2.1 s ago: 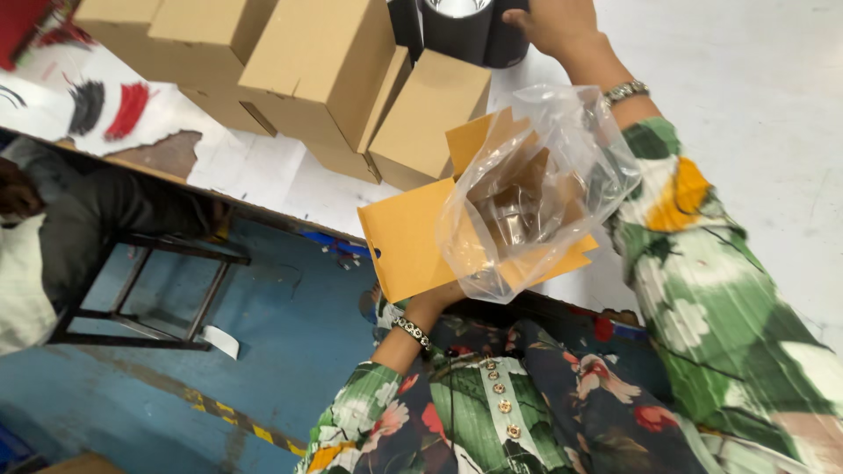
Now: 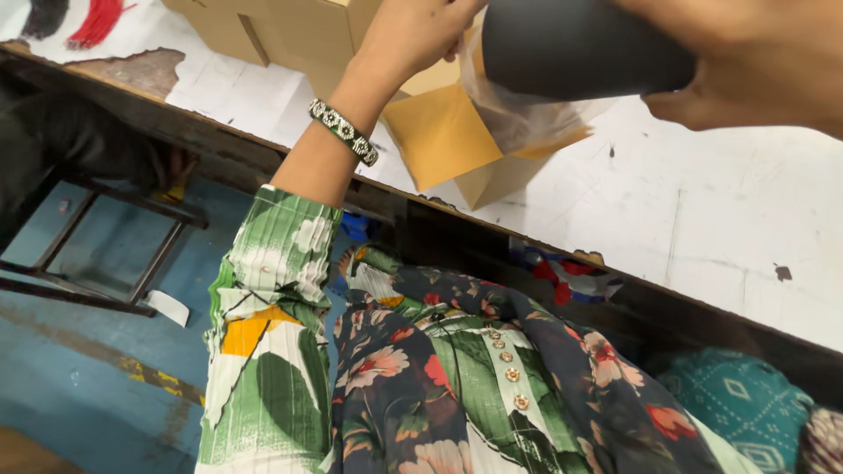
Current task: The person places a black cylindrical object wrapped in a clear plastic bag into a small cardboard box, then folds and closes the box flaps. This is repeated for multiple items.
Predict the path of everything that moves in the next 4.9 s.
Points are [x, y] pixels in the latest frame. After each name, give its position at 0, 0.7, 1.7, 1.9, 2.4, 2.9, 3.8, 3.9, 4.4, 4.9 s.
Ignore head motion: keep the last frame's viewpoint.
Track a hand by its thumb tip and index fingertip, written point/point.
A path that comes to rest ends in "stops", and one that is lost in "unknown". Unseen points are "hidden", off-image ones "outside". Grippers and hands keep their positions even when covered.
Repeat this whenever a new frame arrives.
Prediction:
small cardboard box: [507, 147] [507, 147] [507, 147] [507, 147] [507, 147] [507, 147] [485, 129] [496, 119] [533, 128] [518, 143]
black cylindrical light fixture: [580, 50] [505, 69] [524, 92] stops
clear plastic bag: [516, 108] [479, 92] [522, 90] [534, 90] [534, 75] [534, 80] [519, 78] stops
left hand: outside/[461, 26] outside/[489, 7] unknown
right hand: [659, 70]/[582, 1] [580, 84]/[500, 25] [607, 88]/[596, 44] [589, 77]/[576, 61] [560, 100]/[562, 104] [571, 96]/[577, 94] [493, 160]/[546, 59] [520, 159]/[564, 60] [558, 141]/[586, 72] [542, 117]/[548, 91]

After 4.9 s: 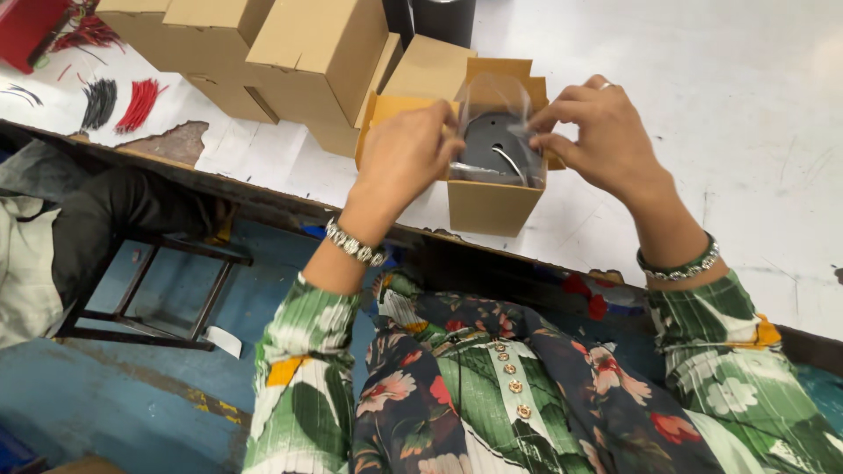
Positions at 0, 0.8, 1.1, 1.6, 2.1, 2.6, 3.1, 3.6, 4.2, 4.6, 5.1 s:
small cardboard box: [498, 178] [464, 166] [480, 159] [476, 162] [483, 155] [482, 155] [475, 156] [503, 129] [493, 137] stops
black cylindrical light fixture: [498, 145] [466, 128] [478, 120] [476, 128] [476, 128] hidden hidden hidden hidden hidden hidden
clear plastic bag: [498, 121] [476, 111] [487, 104] [481, 131] [503, 113] hidden hidden hidden hidden hidden hidden
left hand: [467, 143]/[448, 116] [440, 91]/[433, 91] [451, 91]/[447, 88] [463, 138]/[475, 121] [483, 141]/[475, 116] [463, 144]/[418, 105] [446, 111]/[417, 73] [544, 152]/[527, 108] [520, 195]/[519, 153] [525, 211]/[515, 148] [529, 214]/[507, 140]
right hand: [530, 147]/[532, 124] [524, 128]/[521, 126] [535, 120]/[527, 119] [492, 137]/[491, 120] [527, 83]/[521, 65] [490, 188]/[493, 128] [486, 174]/[493, 126] [528, 162]/[546, 132] [524, 188]/[550, 162] [515, 190]/[534, 161] [513, 183]/[522, 116]

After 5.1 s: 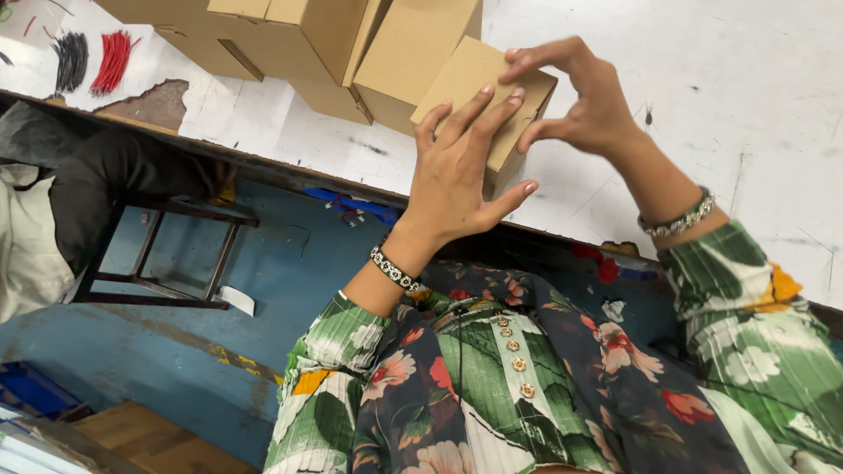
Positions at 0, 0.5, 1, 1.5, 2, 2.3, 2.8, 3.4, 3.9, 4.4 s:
small cardboard box: [487, 108] [532, 164] [679, 129] [661, 98] outside hidden hidden hidden hidden hidden
small cardboard box: [290, 29] [290, 29] [290, 29] [290, 29] [293, 19] [492, 49] [515, 152] [504, 150] [514, 159] [528, 156]
clear plastic bag: hidden hidden hidden hidden hidden hidden hidden hidden [548, 156] [569, 161]
left hand: [536, 186]/[511, 104] [520, 188]/[524, 124] [375, 203]/[379, 191] [334, 112]/[245, 93] [338, 44]/[222, 14] [460, 128]/[415, 22] [528, 199]/[560, 107] [505, 201]/[496, 139] [444, 179]/[429, 154] [508, 186]/[516, 140]
right hand: [519, 151]/[529, 76] [535, 187]/[477, 99] [731, 142]/[772, 123] [640, 152]/[665, 117] [563, 151]/[600, 86] [590, 183]/[632, 116] [533, 201]/[582, 133] [523, 210]/[573, 144] [532, 224]/[590, 128] [565, 143]/[560, 100]

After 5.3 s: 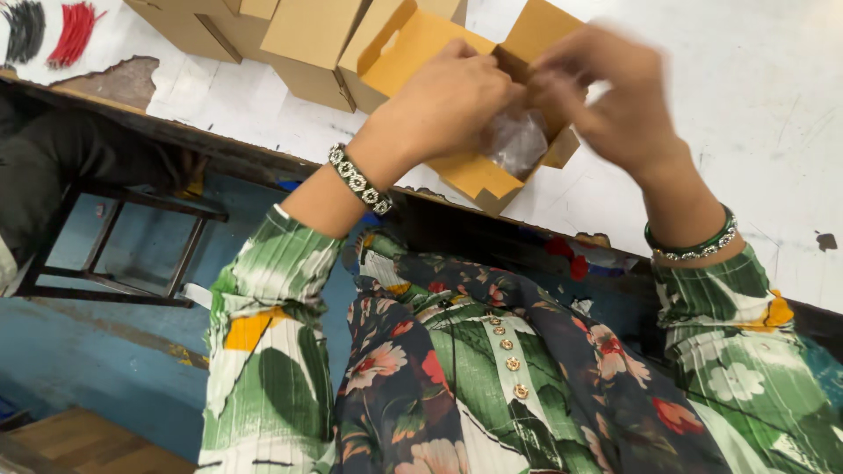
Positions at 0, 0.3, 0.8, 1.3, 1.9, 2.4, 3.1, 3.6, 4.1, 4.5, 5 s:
black cylindrical light fixture: outside outside outside outside outside outside [718, 92] [639, 97] [492, 93] [526, 72] [501, 126]
clear plastic bag: [516, 138] [501, 140] [531, 116] [524, 85] [547, 95] [547, 95] [547, 95] [516, 103] [496, 108] [493, 87] [495, 61]
left hand: [502, 134]/[525, 101] [441, 153]/[436, 159] [502, 148]/[503, 73] [488, 33]/[484, 21] [341, 220]/[343, 199] [306, 230]/[305, 212] [370, 177]/[370, 154] unknown
right hand: [561, 76]/[562, 62] [546, 157]/[529, 125] [573, 49]/[567, 63] [527, 155]/[534, 93] [537, 14]/outside outside [654, 121]/[707, 88] [622, 123]/outside [612, 77]/[526, 20] [541, 73]/[509, 40] [556, 89]/[528, 18]

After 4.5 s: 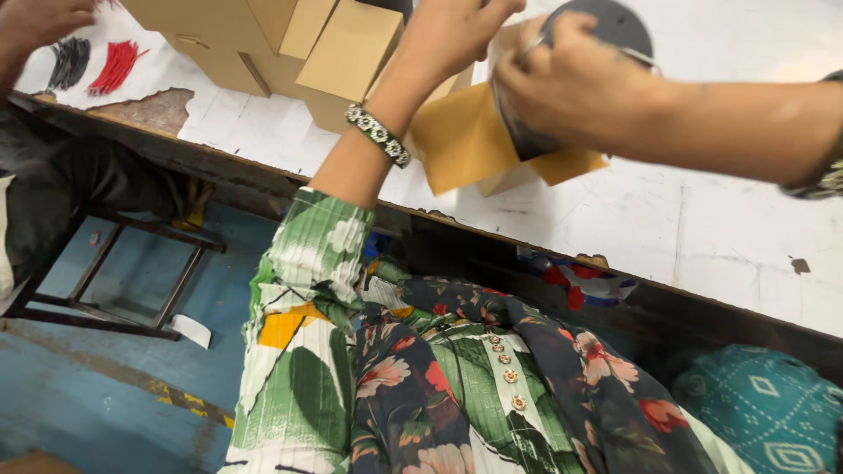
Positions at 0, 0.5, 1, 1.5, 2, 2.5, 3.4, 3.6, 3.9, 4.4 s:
small cardboard box: [516, 145] [516, 145] [523, 142] [543, 151] [529, 142] [529, 142] [529, 142] [529, 142] [529, 142] [543, 139]
black cylindrical light fixture: [573, 76] [541, 126] stops
clear plastic bag: [511, 105] [515, 82] [540, 100] [560, 122] [540, 131] [530, 127] [524, 130] [524, 133] [544, 128] [522, 128]
left hand: outside/[512, 9] [501, 9]/[493, 24] [519, 126]/[547, 64] [542, 165]/[532, 136] [558, 87]/[555, 65] [552, 86]/[558, 65] [539, 75]/[534, 64] [538, 96]/[525, 91] [549, 109]/[527, 104] [441, 182]/[434, 171]
right hand: [563, 91]/[535, 61] [575, 106]/[552, 43] [585, 152]/[588, 130] [601, 87]/[594, 73] [561, 94]/[557, 72] [556, 105]/[558, 83] [549, 117]/[552, 114] [550, 119]/[553, 115] [580, 113]/[587, 90] [573, 149]/[586, 100]

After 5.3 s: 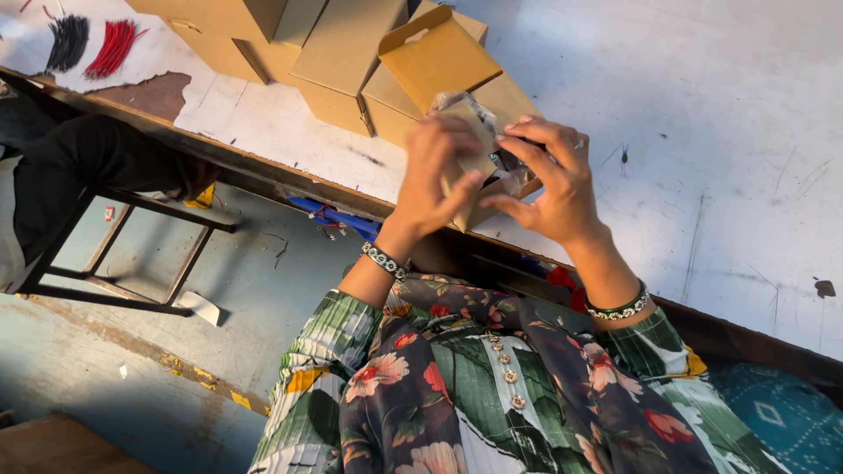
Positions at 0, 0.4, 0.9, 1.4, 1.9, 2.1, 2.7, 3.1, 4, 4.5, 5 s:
small cardboard box: [481, 145] [479, 149] [485, 141] [488, 139] [485, 133] [486, 133] [483, 137] [482, 143] [488, 153] [521, 177] [582, 183]
clear plastic bag: [485, 129] [515, 166] [501, 178] [497, 170] hidden hidden hidden hidden hidden hidden hidden
left hand: [477, 173]/[469, 141] [413, 38]/[443, 27] [481, 171]/[484, 143] [481, 160]/[476, 133] [479, 175]/[485, 149] [479, 177]/[487, 151] [476, 179]/[489, 154] [483, 209]/[492, 169] [486, 215]/[499, 183] [481, 213]/[495, 194] [502, 229]/[517, 190]
right hand: [479, 201]/[507, 138] [475, 196]/[514, 136] [495, 198]/[526, 186] [489, 202]/[506, 167] [499, 187]/[520, 172] [501, 186]/[528, 172] [495, 189]/[531, 184] [491, 198]/[532, 169] [509, 194]/[523, 173] [507, 199]/[489, 137] [543, 212]/[554, 133]

